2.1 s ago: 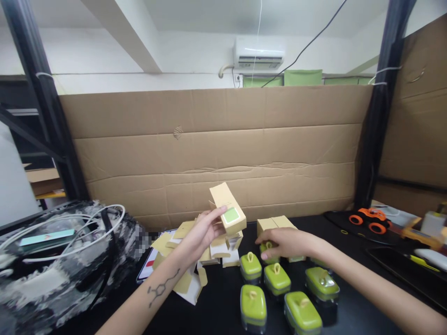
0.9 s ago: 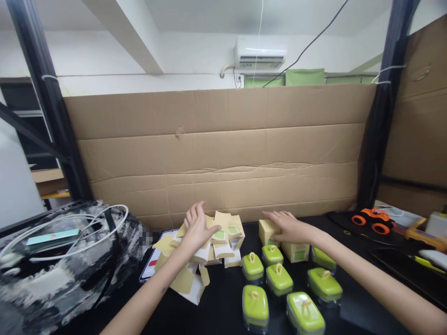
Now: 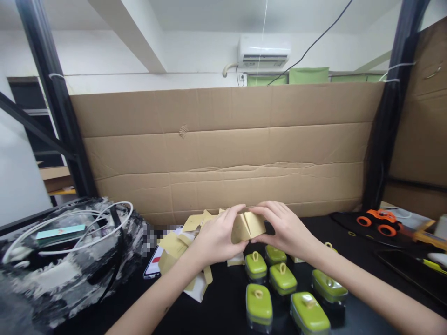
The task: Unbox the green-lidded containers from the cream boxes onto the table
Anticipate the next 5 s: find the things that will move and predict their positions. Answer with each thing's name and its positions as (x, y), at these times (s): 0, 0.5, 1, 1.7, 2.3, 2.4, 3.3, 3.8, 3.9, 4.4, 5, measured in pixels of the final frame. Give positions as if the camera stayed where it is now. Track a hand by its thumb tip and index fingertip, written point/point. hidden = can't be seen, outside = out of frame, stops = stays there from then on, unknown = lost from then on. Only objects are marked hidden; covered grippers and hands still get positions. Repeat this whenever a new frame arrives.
cream box: (248, 226) (238, 216) (236, 204) (236, 211) (237, 213) (240, 213) (224, 220) hidden hidden hidden hidden
cream box: (289, 222) (289, 222) (289, 222) (289, 222) (289, 222) (288, 223) (285, 228) (254, 216) (251, 224) (239, 220) (240, 212)
green-lidded container: hidden hidden (255, 227) (267, 234) hidden hidden (266, 241) stops
left hand: (246, 240)/(244, 207) (231, 223)/(240, 209) (229, 219)/(244, 213) (238, 214)/(222, 204) (240, 211)/(244, 215) (242, 212)/(246, 215) (228, 214)/(210, 202) (261, 237)/(248, 197) (262, 241)/(252, 199) (243, 230)/(243, 206) (241, 229)/(253, 231)
right hand: (252, 238)/(252, 215) (251, 229)/(249, 227) (253, 213)/(245, 219) (260, 235)/(257, 229) (258, 232)/(240, 224) (260, 231)/(243, 224) (277, 220)/(278, 215) (263, 210)/(262, 202) (257, 227)/(255, 206) (264, 219)/(271, 219) (256, 209)/(245, 224)

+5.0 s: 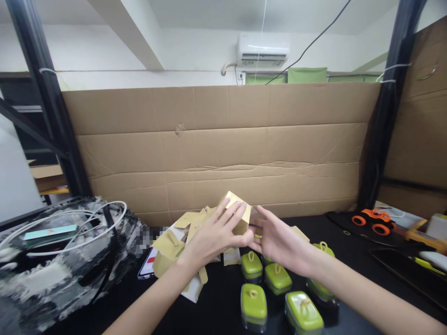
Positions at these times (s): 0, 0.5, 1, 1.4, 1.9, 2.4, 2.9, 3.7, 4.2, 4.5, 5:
cream box: (236, 212) (219, 198) (227, 201) (238, 213) (209, 202) (191, 217) stops
cream box: (299, 235) (299, 235) (299, 235) (299, 235) (299, 235) (295, 244) (265, 245) (237, 214) (237, 204) (229, 202) (244, 214)
green-lidded container: (256, 234) (270, 212) (274, 233) (275, 234) stops
green-lidded container: hidden hidden hidden hidden hidden hidden hidden hidden (256, 228) (277, 223) (288, 256)
left hand: (237, 229)/(249, 231) (218, 208)/(211, 196) (230, 203)/(211, 193) (237, 205)/(219, 199) (214, 192)/(188, 185) (196, 192)/(187, 191) (271, 267)/(256, 211) (230, 222)/(242, 212) (235, 223)/(247, 223) (221, 213)/(227, 199) (243, 217)/(227, 205)
right hand: (252, 209)/(241, 224) (262, 202)/(258, 200) (263, 225)/(260, 218) (253, 231)/(242, 225) (270, 232)/(262, 219) (308, 252)/(286, 233) (275, 264)/(256, 231) (249, 219)/(248, 230) (254, 210)/(242, 226) (272, 233)/(267, 215) (289, 259)/(271, 232)

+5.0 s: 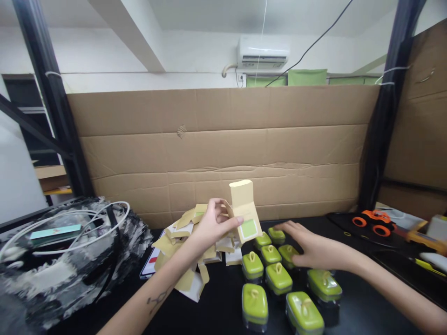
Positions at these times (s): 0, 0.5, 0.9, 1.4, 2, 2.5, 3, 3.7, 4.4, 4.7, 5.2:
cream box: (244, 214) (249, 222) (243, 222) (262, 217) (263, 217) (260, 213) (219, 217) (239, 211) (232, 214) (232, 218) (232, 218)
pile of empty cream boxes: (208, 246) (208, 246) (208, 246) (208, 246) (208, 246) (208, 246) (211, 236) (223, 230) (218, 235) stops
cream box: (190, 283) (190, 283) (190, 283) (190, 283) (190, 283) (190, 283) (190, 283) (190, 283) (199, 273) (200, 272) (191, 273)
left hand: (244, 217)/(228, 206) (250, 219)/(257, 222) (249, 204)/(230, 191) (268, 193)/(262, 187) outside/(248, 277) (166, 223)/(167, 211) (189, 220)/(195, 217) (207, 218)/(206, 216) (198, 299)/(195, 236) (198, 290)/(196, 235) unknown
right hand: (289, 259)/(271, 232) (278, 248)/(264, 243) (284, 246)/(281, 242) (305, 257)/(295, 261) (277, 248)/(266, 237) (258, 215)/(257, 213) (224, 225)/(219, 213) (245, 218)/(240, 209) (244, 213)/(240, 206) (268, 219)/(262, 210) unknown

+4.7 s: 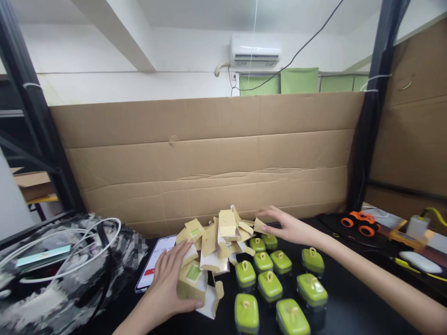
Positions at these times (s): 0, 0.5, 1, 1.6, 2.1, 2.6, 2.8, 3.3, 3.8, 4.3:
green lid with loop handle: (247, 311) (247, 311) (247, 311) outside (261, 323) outside outside (265, 294) (289, 284) (286, 284)
clear container base: (247, 330) hidden hidden outside (229, 306) (231, 297) (233, 309) (243, 325) (232, 317) (231, 293)
cream box: (196, 285) (187, 286) stops

